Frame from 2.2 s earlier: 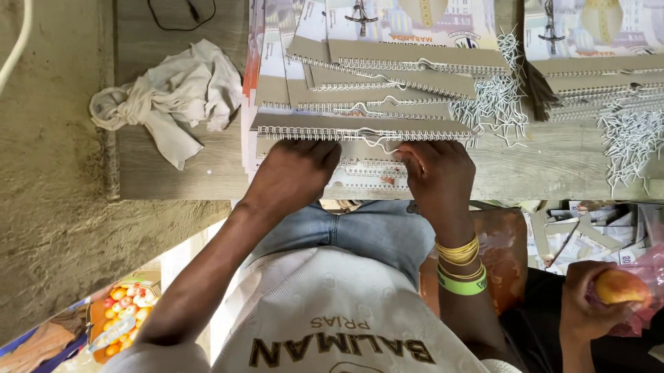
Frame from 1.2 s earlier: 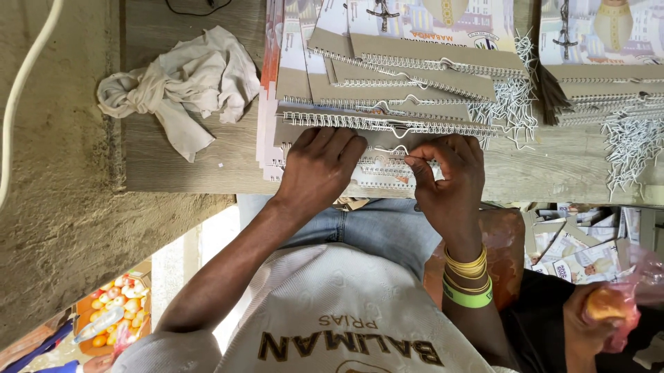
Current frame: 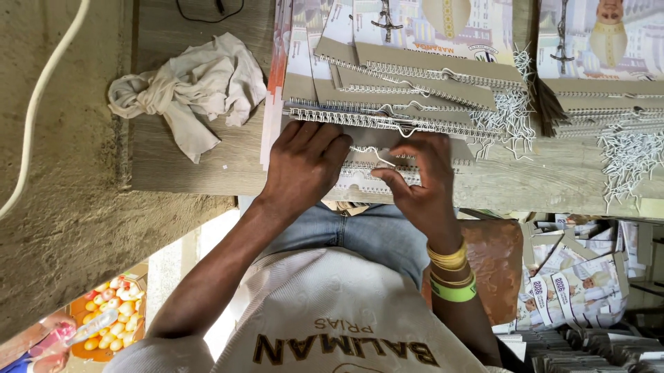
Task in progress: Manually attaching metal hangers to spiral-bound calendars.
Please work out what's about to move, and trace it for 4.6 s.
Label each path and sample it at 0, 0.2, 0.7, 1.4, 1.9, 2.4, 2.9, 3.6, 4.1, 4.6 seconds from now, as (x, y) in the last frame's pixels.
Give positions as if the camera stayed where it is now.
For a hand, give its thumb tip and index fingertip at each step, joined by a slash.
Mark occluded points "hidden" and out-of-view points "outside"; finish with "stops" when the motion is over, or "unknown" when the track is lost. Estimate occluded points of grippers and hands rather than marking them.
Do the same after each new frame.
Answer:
white wire hanger: (371, 152) (386, 156) (398, 148) (398, 142) hidden hidden hidden hidden hidden hidden
white wire hanger: hidden hidden hidden hidden hidden (514, 160) (469, 173) (404, 151) (407, 157) (400, 153)
bunch of spiral-bound calendars: (392, 120) (390, 118) (393, 111) (396, 117) (397, 121) (398, 111) (400, 103) (388, 126) stops
spiral-bound calendar with brown header: (379, 145) (382, 141) (380, 131) (377, 130) hidden hidden hidden hidden hidden hidden
left hand: (340, 136)/(343, 145) (383, 154)/(374, 156) (383, 140)/(383, 138) (403, 176)/(402, 175) (393, 146)/(412, 141) (404, 137)/(417, 130) (354, 140)/(402, 119) (356, 158)/(364, 156) (355, 152)/(361, 155) (363, 149)/(367, 155)
right hand: (378, 160)/(388, 156) (392, 151)/(398, 153) (399, 144)/(400, 144) (402, 139)/(407, 142) (542, 167)/(552, 160) (523, 164)/(522, 163) (493, 172)/(488, 175) (428, 156)/(421, 159) (432, 158)/(424, 160) (418, 157)/(411, 157)

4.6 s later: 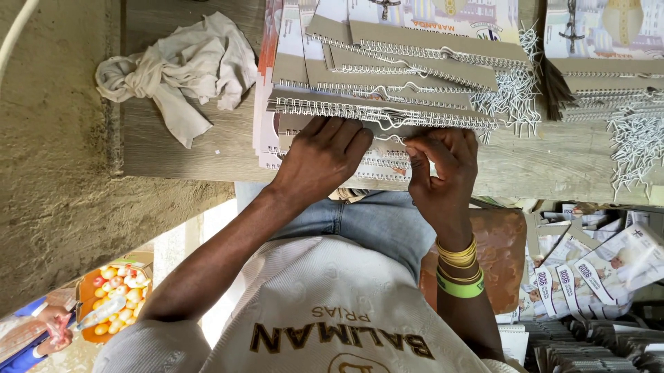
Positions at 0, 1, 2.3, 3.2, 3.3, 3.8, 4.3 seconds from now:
white wire hanger: (393, 138) (398, 132) (404, 131) (410, 131) (411, 132) (401, 125) hidden
bunch of spiral-bound calendars: (382, 111) (388, 92) (381, 93) (387, 92) (388, 92) (388, 96) (377, 103)
spiral-bound calendar with brown header: (376, 131) (381, 112) (377, 112) (378, 115) (378, 116) (380, 114) (370, 124)
left hand: (355, 133)/(359, 140) (387, 122)/(386, 130) (385, 121)/(389, 126) (404, 119)/(393, 129) (410, 123)/(394, 129) (364, 121)/(385, 113) (373, 123)/(382, 129)
right hand: (412, 141)/(404, 142) (401, 128)/(400, 128) (400, 127)/(404, 125) (415, 123)/(411, 125) (414, 125)/(409, 126) (410, 126)/(410, 127) (526, 154)/(527, 142)

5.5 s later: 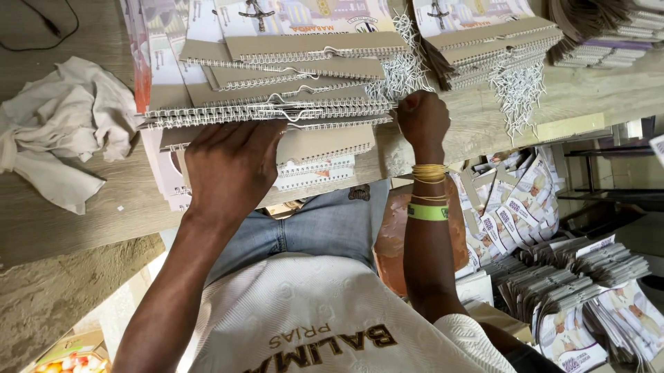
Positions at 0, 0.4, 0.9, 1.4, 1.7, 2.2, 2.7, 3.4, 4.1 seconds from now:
white wire hanger: (397, 107) (390, 121) (373, 151) (301, 145) (308, 147) (307, 144) (304, 148) (275, 148) (302, 140)
bunch of spiral-bound calendars: (268, 111) (272, 108) (266, 98) (274, 107) (280, 121) (279, 123) (278, 126) (274, 111) (274, 100)
spiral-bound calendar with brown header: (275, 130) (278, 125) (272, 114) hidden hidden hidden hidden hidden hidden
spiral-bound calendar with brown header: (280, 150) (280, 150) (280, 150) (280, 150) (285, 147) (283, 145) (284, 148) (285, 137) (286, 132)
left hand: (275, 125)/(278, 134) (275, 123)/(279, 128) (272, 115)/(273, 119) (257, 159)/(258, 155) (252, 165)/(265, 165) (251, 155)/(265, 153) (251, 158)/(263, 154) (248, 145)/(251, 149) (292, 139)/(290, 147)
right hand: (400, 107)/(402, 112) (410, 106)/(412, 107) (375, 145)/(380, 146) (325, 131)/(315, 135) (331, 141)/(324, 145) (333, 141)/(327, 146) (327, 146)/(320, 152) (297, 144)/(294, 150) (309, 136)/(307, 135)

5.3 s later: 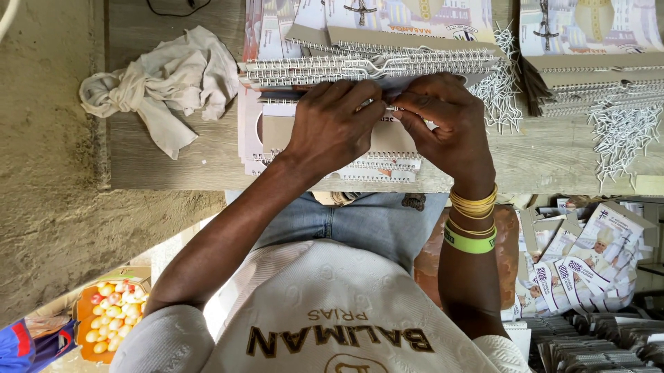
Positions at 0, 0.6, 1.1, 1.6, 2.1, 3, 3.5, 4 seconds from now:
white wire hanger: hidden hidden hidden hidden (437, 169) (384, 134) (379, 145) (376, 147)
bunch of spiral-bound calendars: (368, 68) (372, 72) (361, 97) (367, 101) (371, 96) (368, 113) stops
spiral-bound calendar with brown header: (368, 97) (370, 100) (360, 119) hidden hidden hidden hidden hidden
left hand: (362, 101)/(375, 113) (376, 98)/(379, 108) (380, 144)/(376, 145) (374, 132)/(382, 122) (397, 140)/(389, 114) (331, 150)/(339, 147) (331, 146)/(341, 143) (333, 143)/(342, 139)
right hand: (391, 105)/(390, 102) (390, 109)/(391, 109) (417, 123)/(413, 121) (479, 133)/(481, 138) (458, 163)/(459, 166) (402, 150)/(388, 140) (395, 147)/(393, 147) (392, 147)/(389, 149)

